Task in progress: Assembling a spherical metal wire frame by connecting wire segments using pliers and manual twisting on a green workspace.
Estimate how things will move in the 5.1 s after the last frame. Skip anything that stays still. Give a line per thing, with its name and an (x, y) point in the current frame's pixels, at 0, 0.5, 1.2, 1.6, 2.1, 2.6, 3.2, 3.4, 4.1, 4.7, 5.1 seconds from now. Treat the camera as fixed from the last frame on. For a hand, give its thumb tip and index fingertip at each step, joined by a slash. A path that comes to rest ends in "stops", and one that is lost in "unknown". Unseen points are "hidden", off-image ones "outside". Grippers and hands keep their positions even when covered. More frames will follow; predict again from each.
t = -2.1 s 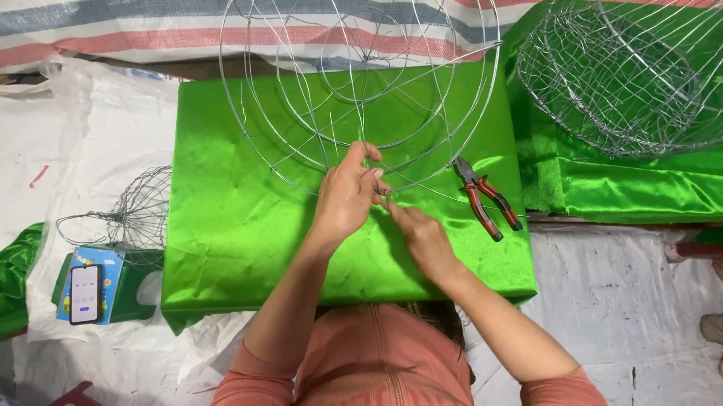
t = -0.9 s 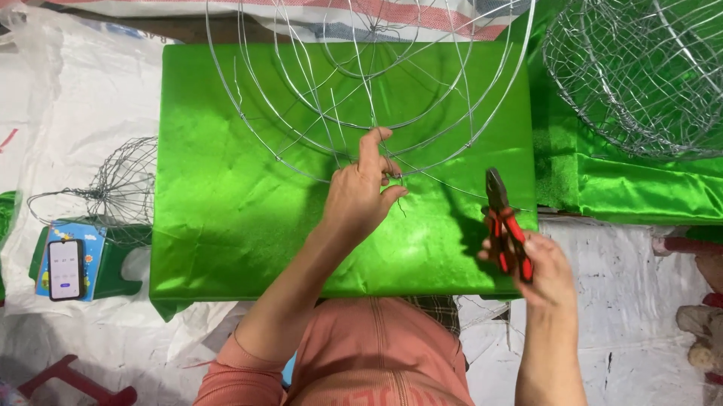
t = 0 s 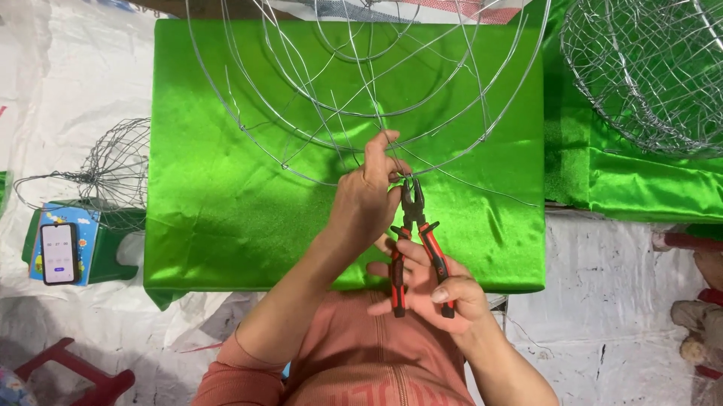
spherical wire frame: (366, 68) (368, 69) (363, 70) (366, 71) (365, 75) (355, 79) (348, 78) (344, 71) (342, 56) (358, 42) (367, 32)
red and black pliers: (417, 242) (420, 245) (425, 249) (423, 247) (421, 256) (422, 259) (450, 244) (474, 208) (442, 292) stops
left hand: (394, 184)/(390, 136) (388, 191)/(399, 143) (407, 172)/(401, 163) (396, 168)/(395, 162) (401, 176)/(398, 170) (400, 178)/(398, 173) (394, 173)/(395, 166) (387, 172)/(390, 136) (381, 179)/(372, 97) (381, 116)/(382, 99) (394, 99)/(391, 84)
right hand: (433, 300)/(389, 243) (441, 307)/(391, 247) (455, 292)/(408, 241) (446, 287)/(400, 243) (437, 285)/(408, 260) (422, 288)/(407, 269) (435, 290)/(428, 248) (467, 248)/(471, 214) (393, 199)/(414, 160) (388, 142)/(400, 145) (413, 123)/(405, 122)

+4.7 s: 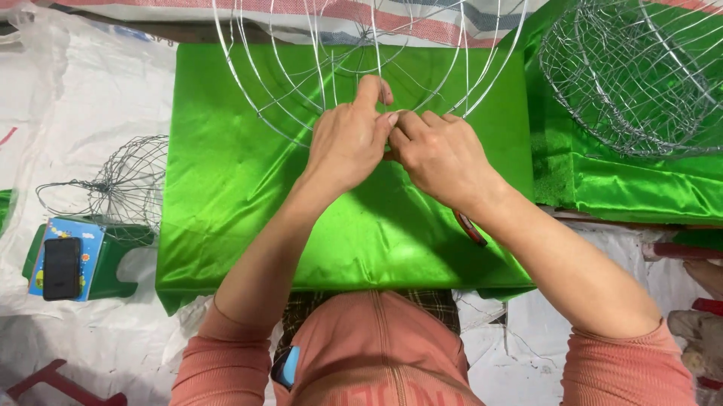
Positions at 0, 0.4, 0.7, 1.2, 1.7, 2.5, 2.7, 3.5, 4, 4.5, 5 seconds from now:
spherical wire frame: (367, 51) (373, 43) (369, 41) (367, 38) (338, 39) (283, 30) (263, 41) (286, 108) (276, 117) (332, 104) (344, 120)
red and black pliers: (468, 224) (468, 224) (468, 224) (468, 224) (468, 224) (468, 224) (468, 224) (468, 224) (468, 224) (468, 224) (451, 192)
left hand: (388, 114)/(388, 99) (398, 100)/(395, 87) (401, 94)/(394, 81) (411, 86)/(403, 69) (384, 101)/(375, 81) (209, 107)/(181, 74) (194, 153)/(179, 113) (274, 228)/(283, 209) (152, 213)/(140, 188) (319, 241)/(317, 216) (185, 193)/(181, 169)
right hand: (393, 139)/(404, 141) (415, 121)/(408, 121) (388, 122)/(415, 121) (409, 102)/(421, 110) (456, 134)/(469, 109) (454, 123)/(428, 100) (440, 115)/(451, 88) (410, 109)/(408, 117) (405, 120)/(395, 120) (449, 36)/(437, 40) (479, 196)/(481, 183)

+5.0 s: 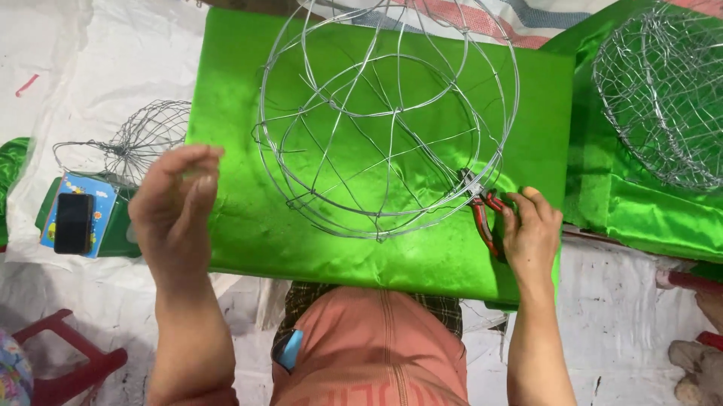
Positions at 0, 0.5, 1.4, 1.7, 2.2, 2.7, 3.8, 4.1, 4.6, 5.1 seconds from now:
spherical wire frame: (387, 115) (387, 115) (387, 115) (387, 115) (396, 127) (406, 130) (438, 138) (443, 139) (444, 143) (447, 148)
red and black pliers: (483, 205) (484, 205) (528, 170) stops
left hand: (210, 178)/(207, 152) (317, 105)/(319, 56) (241, 140)/(207, 92) (231, 169)/(216, 142) (266, 192)/(263, 168) (295, 200)/(303, 186) (338, 221)/(322, 193) (339, 213)/(343, 211) (333, 212)/(337, 208) (328, 217)/(334, 212)
right hand: (507, 209)/(511, 195) (496, 210)/(507, 196) (488, 219)/(516, 200) (449, 267)/(463, 233) (432, 241)/(431, 217) (433, 234)/(428, 220) (357, 233)/(347, 221) stops

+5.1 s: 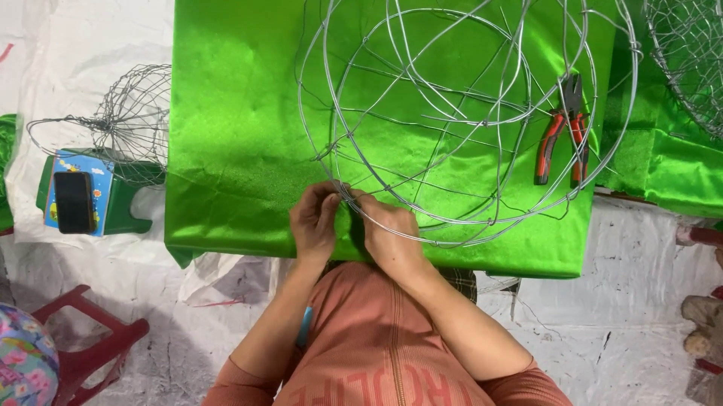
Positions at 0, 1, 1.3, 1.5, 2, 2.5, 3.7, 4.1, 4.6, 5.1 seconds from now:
spherical wire frame: (467, 111) (461, 110) (458, 112) (458, 109) (458, 109) (454, 101) (361, 104) stops
red and black pliers: (567, 127) (567, 127) (567, 127) (567, 127) (567, 127) (579, 116) (576, 127) stops
left hand: (332, 194)/(338, 188) (349, 208)/(339, 184) (327, 204)/(327, 176) (305, 195)/(294, 166) (340, 194)/(289, 136) (320, 149)/(293, 108) (225, 136)/(242, 135) stops
right hand: (366, 207)/(352, 194) (358, 210)/(355, 204) (344, 243)/(341, 225) (382, 311)/(370, 291) (586, 167)/(590, 154) (544, 126)/(555, 104) (465, 145)/(471, 131) (457, 136)/(465, 143) (459, 134)/(470, 142) (460, 129)/(466, 139)

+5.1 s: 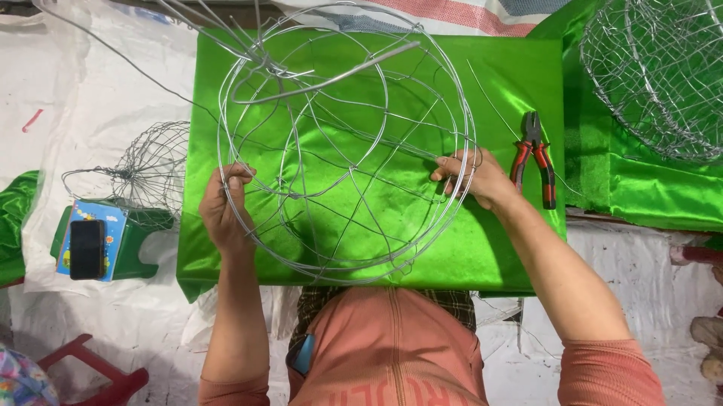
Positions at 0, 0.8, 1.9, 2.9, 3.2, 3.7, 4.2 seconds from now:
spherical wire frame: (346, 141) (370, 134) (364, 123) (359, 123) (357, 123) (356, 128) (356, 129)
left hand: (232, 177)/(245, 172) (257, 171)/(264, 161) (264, 227)/(222, 209) (397, 241)/(397, 246) stops
right hand: (437, 161)/(443, 170) (463, 143)/(467, 143) (454, 123)/(457, 117) (455, 117)/(445, 115) (456, 121)/(445, 120) (416, 133)/(424, 131) (415, 132)/(422, 135)

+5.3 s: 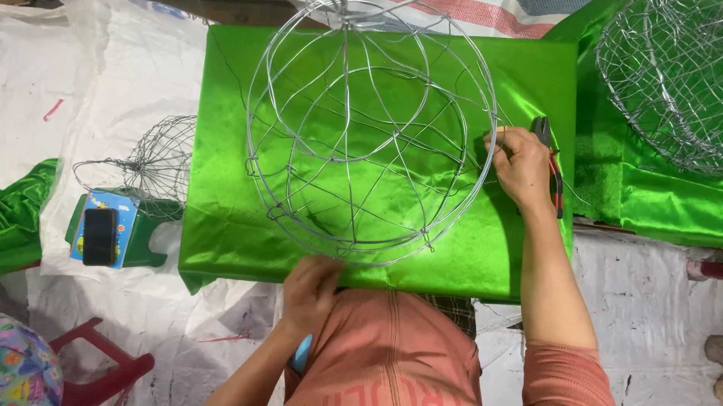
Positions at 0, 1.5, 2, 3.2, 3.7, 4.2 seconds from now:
spherical wire frame: (372, 130) (382, 138) (386, 116) (361, 112) (356, 130) (353, 120)
left hand: (332, 272)/(340, 269) (267, 224)/(254, 193) (286, 188)/(269, 160) (240, 185)/(244, 157) (196, 235)/(203, 226) (361, 235)/(367, 235)
right hand: (492, 145)/(487, 142) (438, 260)/(428, 235) (433, 230)/(412, 221) (471, 196)/(443, 189) (422, 271)/(416, 257) (478, 165)/(482, 147)

